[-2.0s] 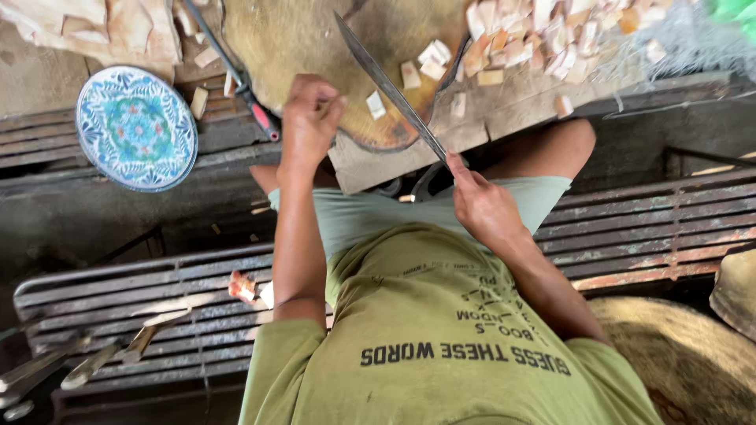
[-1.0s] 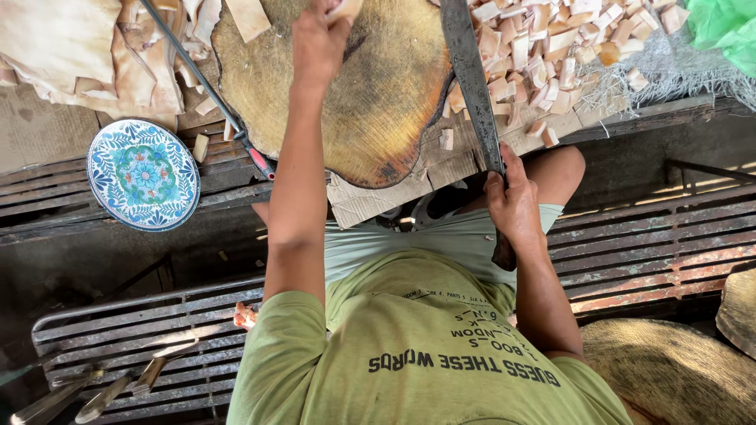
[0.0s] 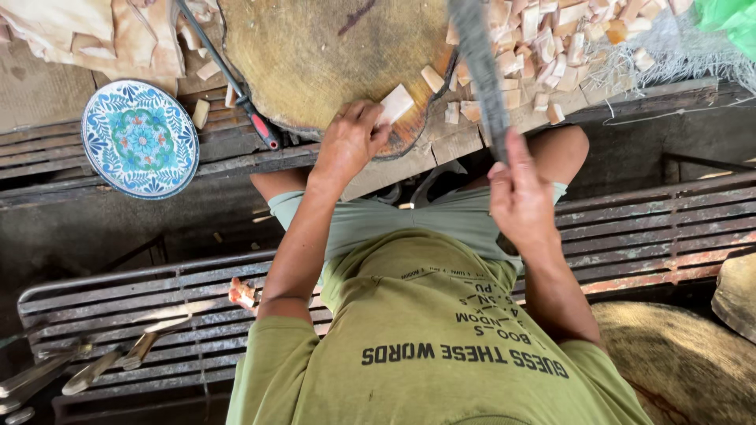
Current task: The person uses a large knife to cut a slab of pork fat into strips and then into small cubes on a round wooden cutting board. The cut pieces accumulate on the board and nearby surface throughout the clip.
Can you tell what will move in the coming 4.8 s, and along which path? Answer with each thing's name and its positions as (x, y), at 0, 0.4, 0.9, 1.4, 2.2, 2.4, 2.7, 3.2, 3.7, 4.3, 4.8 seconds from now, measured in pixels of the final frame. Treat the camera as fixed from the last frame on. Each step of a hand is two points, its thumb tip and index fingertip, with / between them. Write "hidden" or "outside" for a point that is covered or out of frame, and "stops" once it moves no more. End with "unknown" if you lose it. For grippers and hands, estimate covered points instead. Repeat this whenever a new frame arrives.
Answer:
large machete-like knife: (490, 100) (437, 105) (428, 110) (423, 112) (486, 79) (488, 79) (529, 65) (468, 88) (448, 89) (475, 76) (474, 84)
short pork fat strip: hidden hidden hidden hidden outside outside (408, 75) (397, 94) (410, 77) hidden hidden
long pork fat strip: outside outside outside outside outside outside outside outside outside outside (388, 34)
left hand: (383, 122)/(379, 106) (395, 115)/(387, 103) (399, 113)/(387, 99) (362, 100)/(346, 77) outside (378, 26)/(377, 3) (401, 95)/(397, 70) (400, 106)/(390, 79) (355, 86)/(335, 59) outside (362, 60)/(367, 39)
right hand: (502, 170)/(516, 131) (475, 177)/(473, 139) (469, 178)/(468, 138) (467, 181)/(467, 142) (503, 151)/(514, 118) (503, 148)/(513, 111) (527, 148)/(549, 110) (492, 167)/(502, 132) (477, 166)/(482, 127) (491, 145)/(502, 108) (489, 146)/(498, 108)

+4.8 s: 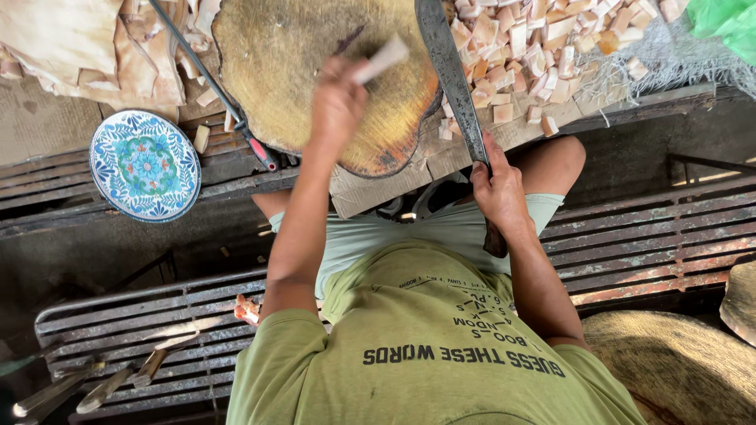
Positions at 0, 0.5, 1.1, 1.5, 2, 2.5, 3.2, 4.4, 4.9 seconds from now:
large machete-like knife: (462, 106) (510, 100) (427, 116) (483, 104) (479, 110) (418, 141) (389, 95) (388, 83) (417, 87)
long pork fat strip: (378, 61) (392, 109) (394, 121) (389, 123) (386, 127) (384, 131) hidden hidden hidden
left hand: (355, 86)/(359, 66) (385, 143)/(382, 120) (392, 153)/(379, 118) (388, 149)/(374, 123) (389, 151)/(370, 127) (363, 145)/(349, 124) (276, 101)/(260, 84) unknown
right hand: (479, 165)/(486, 128) (493, 178)/(510, 150) (465, 189)/(464, 153) (481, 188)/(491, 157) (480, 197)/(489, 168) (460, 213)/(462, 177) (411, 144)/(418, 118) (399, 173)/(395, 168) (425, 184)/(425, 178)

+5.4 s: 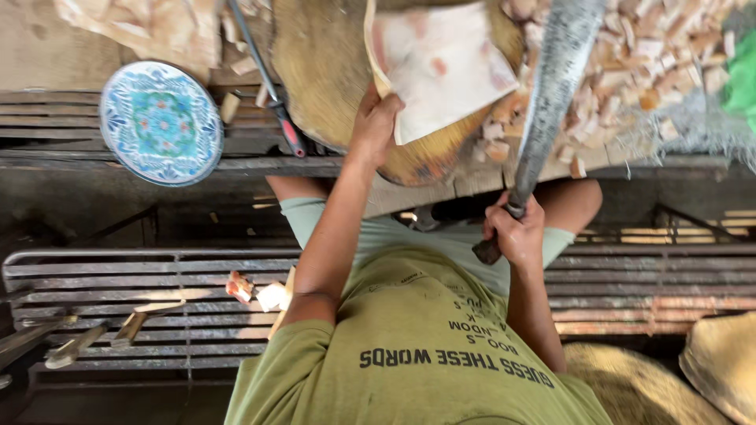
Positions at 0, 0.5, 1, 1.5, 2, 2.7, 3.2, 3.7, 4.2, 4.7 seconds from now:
large machete-like knife: (546, 106) (455, 118) (599, 125) (464, 121) (517, 104) (478, 120) (505, 117) (602, 109) (551, 103) (521, 107)
pork fat slab with red patch: (435, 68) (414, 75) (405, 80) (389, 103) (377, 117) (347, 74) (344, 58) stops
smaller square pork fat slab: hidden hidden hidden hidden (450, 88) (450, 88) (457, 80) (463, 82) (465, 88) (438, 71)
left hand: (401, 93)/(393, 64) (402, 113)/(385, 91) (399, 114)/(381, 88) (392, 143)/(382, 110) (388, 161)/(378, 130) (333, 98)/(316, 57) (441, 105)/(449, 86) unknown
right hand: (491, 205)/(501, 202) (483, 202)/(494, 197) (518, 192)/(528, 190) (490, 219)/(499, 215) (497, 203)/(510, 197) (486, 224)/(494, 215) (483, 200)/(490, 194) (554, 177)/(543, 173) (519, 175)/(527, 156) (517, 175)/(541, 140)

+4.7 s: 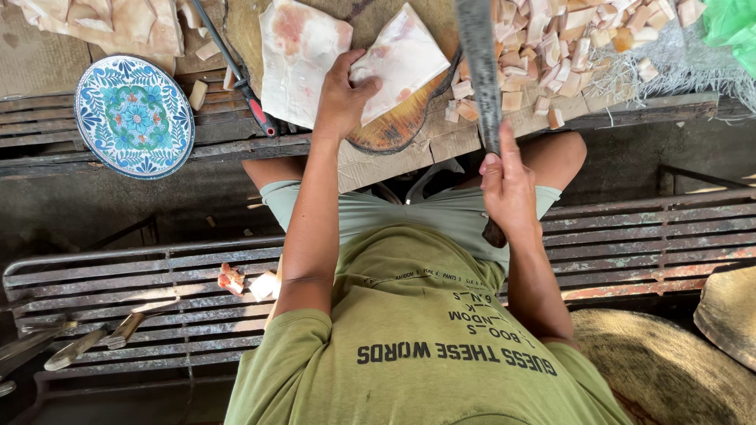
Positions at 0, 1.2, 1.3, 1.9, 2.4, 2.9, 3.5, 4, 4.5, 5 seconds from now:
large machete-like knife: (486, 89) (441, 89) (442, 90) (455, 84) (434, 91) (461, 94) (438, 112) (523, 96) (515, 88) (492, 91)
smaller square pork fat slab: (399, 64) (392, 87) (389, 87) (400, 72) (399, 85) (396, 90) (396, 90) (418, 87) (452, 43) outside
left hand: (382, 81)/(362, 51) (378, 97)/(363, 66) (378, 94)/(362, 65) (374, 84)/(366, 69) (372, 89)/(367, 81) (368, 97)/(358, 79) (358, 101)/(370, 31) (379, 102)/(461, 26) (424, 65)/(431, 36) outside
right hand: (491, 158)/(509, 120) (467, 163)/(466, 124) (468, 156)/(469, 118) (480, 153)/(486, 112) (464, 163)/(464, 125) (485, 166)/(494, 127) (468, 176)/(473, 138) (510, 159)/(534, 123) (502, 157)/(525, 125) (489, 161)/(504, 125)

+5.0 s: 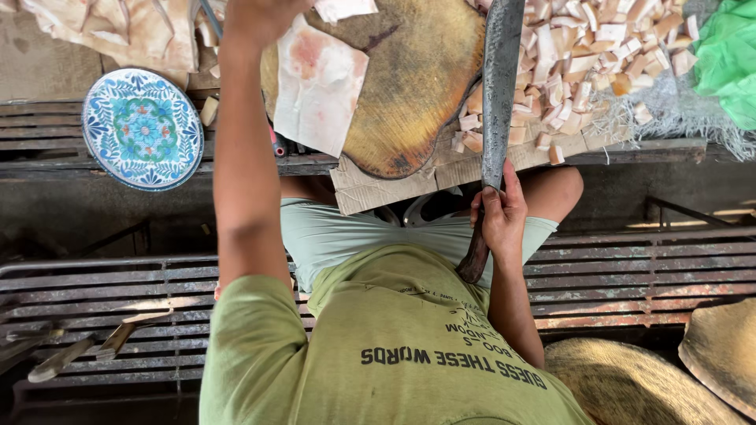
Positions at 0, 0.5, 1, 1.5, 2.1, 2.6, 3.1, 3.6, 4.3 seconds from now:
large machete-like knife: (496, 124) (482, 130) (513, 138) (449, 124) (547, 135) (436, 120) (426, 101) (454, 120) (430, 133)
pork fat slab with red patch: (319, 87) (347, 97) (375, 106) (396, 120) (392, 125) (395, 129) (399, 157) (372, 136) (379, 124)
curved pork fat strip: hidden hidden hidden hidden hidden hidden (451, 103) (436, 102) (436, 102)
left hand: (311, 5)/outside (332, 91)/(306, 66) (367, 83)/(373, 60) (381, 102)/(372, 75) (377, 111)/(368, 91) (381, 119)/(376, 96) (406, 125)/(406, 112) (376, 112)/(366, 99) (371, 87)/(361, 81)
right hand: (489, 190)/(505, 157) (478, 196)/(494, 163) (501, 199)/(524, 165) (466, 196)/(473, 160) (526, 205)/(561, 179) (460, 187)/(460, 150) (442, 147)/(441, 106) (466, 177)/(473, 141) (453, 197)/(454, 160)

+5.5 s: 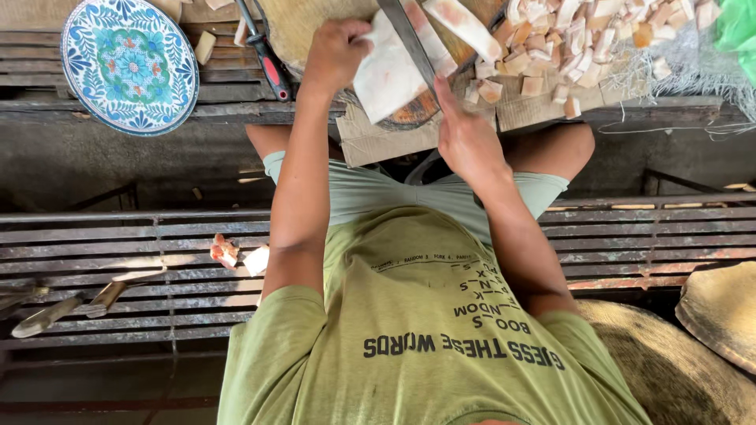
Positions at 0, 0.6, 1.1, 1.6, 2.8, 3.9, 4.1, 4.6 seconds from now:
large machete-like knife: (421, 59) (450, 69) (417, 70) (399, 69) (489, 65) (482, 50) (482, 57) (473, 70)
pork fat slab with red patch: (392, 65) (376, 44) (363, 64) (363, 64) (363, 64) (363, 64) (338, 7) (368, 25)
curved pork fat strip: (464, 27) (464, 27) (464, 27) (464, 27) (439, 9) hidden hidden hidden
left hand: (366, 39)/(365, 26) (350, 21)/(345, 8) (309, 44)/(290, 28) (350, 73)/(308, 45) (379, 53)/(409, 12) (347, 1)/outside (335, 55)/outside (386, 60)/(376, 10)
right hand: (445, 118)/(444, 70) (471, 143)/(476, 100) (465, 139)/(460, 96) (451, 155)/(441, 112) (481, 137)/(502, 100) (472, 130)/(489, 94) (472, 130)/(493, 94) (467, 142)/(487, 99)

